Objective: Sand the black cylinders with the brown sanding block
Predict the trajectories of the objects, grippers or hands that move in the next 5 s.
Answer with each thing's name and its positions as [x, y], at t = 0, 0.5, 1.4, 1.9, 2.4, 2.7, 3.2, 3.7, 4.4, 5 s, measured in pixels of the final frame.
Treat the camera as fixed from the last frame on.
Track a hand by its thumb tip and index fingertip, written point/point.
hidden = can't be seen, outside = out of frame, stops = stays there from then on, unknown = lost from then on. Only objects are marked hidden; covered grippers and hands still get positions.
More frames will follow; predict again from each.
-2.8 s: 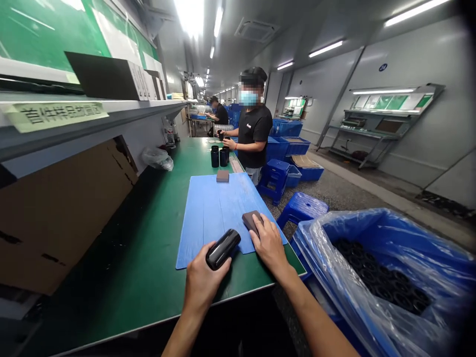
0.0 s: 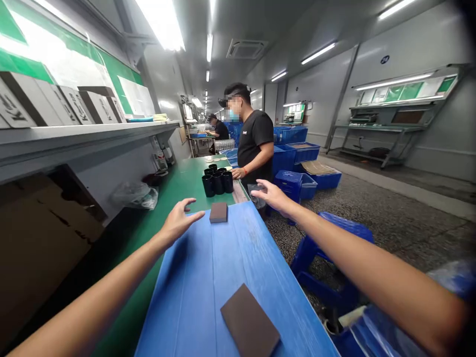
brown sanding block: [249, 322] [249, 322] [249, 322] [249, 322] [249, 322] [249, 322] [249, 322] [262, 303] [291, 356] outside
bunch of black cylinders: [210, 183] [210, 182] [210, 184] [180, 199] [100, 281] [60, 342] outside outside stops
bunch of black cylinders: [225, 181] [225, 181] [225, 181] [217, 181] [205, 179] [117, 268] [91, 311] stops
left hand: [204, 210]/[197, 200] [216, 174]/[213, 170] [214, 174]/[209, 173] [172, 192]/[180, 191] [83, 274]/[94, 271] [39, 328]/[51, 320] outside/[49, 334] unknown
right hand: [252, 191]/[254, 180] [225, 179]/[226, 167] [237, 171]/[238, 164] unknown

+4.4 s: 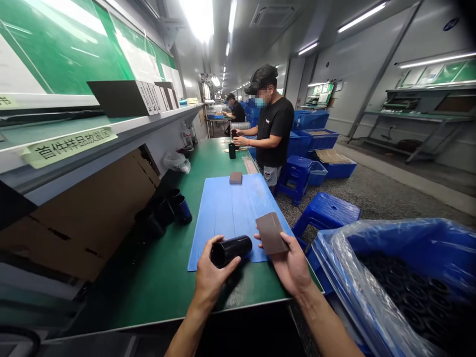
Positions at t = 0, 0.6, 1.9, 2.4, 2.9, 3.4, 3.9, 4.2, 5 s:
brown sanding block: [271, 234] [244, 256] [223, 239] [266, 224] [224, 257] [240, 237] [253, 224] [282, 236] [262, 244]
black cylinder: [231, 251] [224, 253] [217, 250] [226, 249] [229, 250] [226, 248] [229, 247] [230, 250] [239, 250]
left hand: [240, 258]/[225, 240] [234, 259]/[225, 239] [225, 253]/[223, 240] [233, 257]/[224, 240] [231, 256]/[226, 242] [233, 257]/[226, 241] [236, 258]/[227, 242] [239, 258]/[228, 242] [245, 254]/[242, 232]
right hand: [283, 231]/[267, 225] [241, 277]/[235, 250] [226, 271]/[213, 248] [258, 225]/[259, 207] [232, 261]/[221, 240] [237, 259]/[225, 239] [254, 235]/[247, 222] [295, 227]/[285, 215] [275, 235]/[258, 232]

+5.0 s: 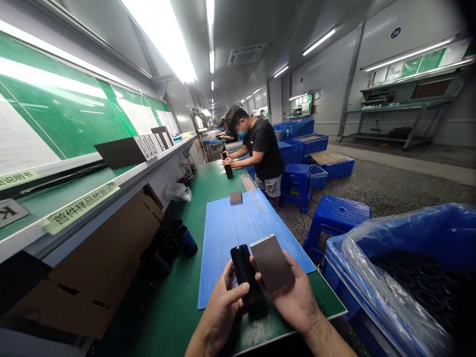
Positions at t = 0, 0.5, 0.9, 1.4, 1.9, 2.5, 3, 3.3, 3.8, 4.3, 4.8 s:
brown sanding block: [271, 264] [268, 265] [259, 260] [250, 273] [231, 252] [245, 281] [277, 242] [244, 270] [247, 266] [244, 261] [242, 246]
black cylinder: [245, 276] [231, 271] [226, 275] [228, 275] [229, 272] [237, 277] [234, 273] [237, 275] [239, 273] [240, 271] [239, 268]
left hand: [250, 279]/[245, 255] [241, 272]/[222, 255] [235, 274]/[218, 262] [240, 271]/[229, 267] [238, 271]/[237, 267] [235, 269]/[236, 267] [244, 268]/[234, 266] [239, 269]/[239, 265] [239, 267]/[239, 263] [239, 267]/[242, 264] [243, 268]/[243, 265]
right hand: [279, 253]/[262, 252] [276, 252]/[261, 249] [264, 259]/[259, 242] [251, 291]/[239, 264] [245, 286]/[230, 261] [241, 287]/[223, 263] [282, 253]/[278, 230] [251, 292]/[235, 266] [247, 281]/[232, 257] [247, 280]/[232, 257] [243, 258]/[233, 237]

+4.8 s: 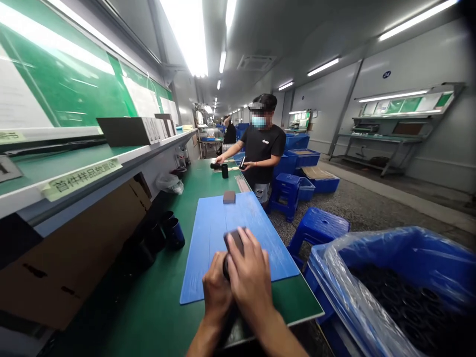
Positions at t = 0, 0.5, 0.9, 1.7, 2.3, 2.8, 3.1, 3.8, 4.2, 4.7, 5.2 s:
brown sanding block: [236, 244] [268, 251] [244, 278] [267, 245] [230, 249] [224, 249] [217, 240] [233, 284] [215, 282] [215, 279] [258, 268]
black cylinder: [229, 267] [228, 269] [231, 271] [225, 268] [223, 270] [217, 269] [217, 271] [215, 284] [210, 289] [209, 287] [213, 286]
left hand: [233, 267]/[234, 264] [239, 266]/[231, 263] [230, 265]/[233, 262] [238, 265]/[228, 261] [232, 270]/[227, 266] [231, 271]/[227, 267] [231, 269]/[225, 265] [227, 288]/[215, 271] [219, 285]/[215, 271] [218, 283]/[215, 271] [222, 292]/[210, 275]
right hand: [236, 256]/[228, 235] [268, 262]/[267, 238] [238, 280]/[227, 254] [270, 251]/[268, 235] [235, 275]/[228, 250] [234, 279]/[228, 254] [225, 254]/[221, 235] [236, 297]/[232, 266] [220, 302]/[210, 271] [212, 292]/[203, 263] [261, 268]/[259, 251]

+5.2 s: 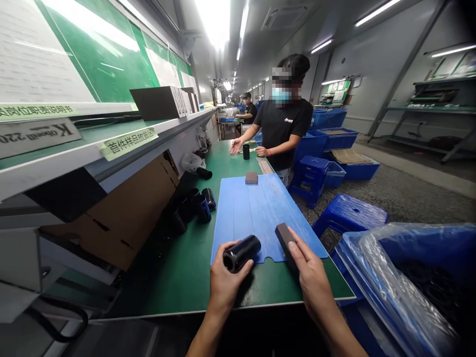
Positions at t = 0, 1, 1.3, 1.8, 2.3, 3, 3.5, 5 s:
brown sanding block: [287, 244] [238, 250] [242, 252] [282, 240] [273, 198] [228, 202] [268, 246] [264, 233]
black cylinder: [242, 254] [236, 258] [238, 256] [243, 255] [245, 255] [223, 254] [253, 248] [255, 252]
black cylinder: [246, 152] [246, 152] [246, 152] [246, 152] [263, 211] [211, 215] [216, 216] [216, 216]
left hand: [250, 259]/[238, 244] [244, 260]/[240, 247] [244, 260]/[240, 248] [252, 262]/[241, 248] [253, 261]/[241, 247] [229, 260]/[219, 249] [261, 256]/[253, 240] [265, 260]/[256, 243]
right hand: [291, 244]/[288, 229] [244, 270]/[234, 243] [242, 270]/[233, 244] [287, 241]/[287, 226] [282, 188]/[279, 187] [233, 194]/[229, 195] [272, 258]/[270, 233] [265, 257]/[255, 235]

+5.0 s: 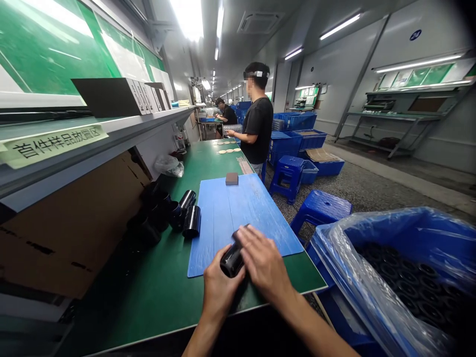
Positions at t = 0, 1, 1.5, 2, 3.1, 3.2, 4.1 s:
brown sanding block: [241, 237] [232, 267] [230, 267] [234, 267] [251, 240] [237, 266] [242, 256]
black cylinder: [234, 257] [240, 252] [243, 254] [244, 254] [237, 255] [243, 250] [240, 252]
right hand: [243, 262]/[232, 240] [247, 273]/[237, 246] [236, 264]/[226, 238] [239, 262]/[230, 236] [253, 266]/[243, 243] [249, 272]/[238, 248] [253, 272]/[242, 247]

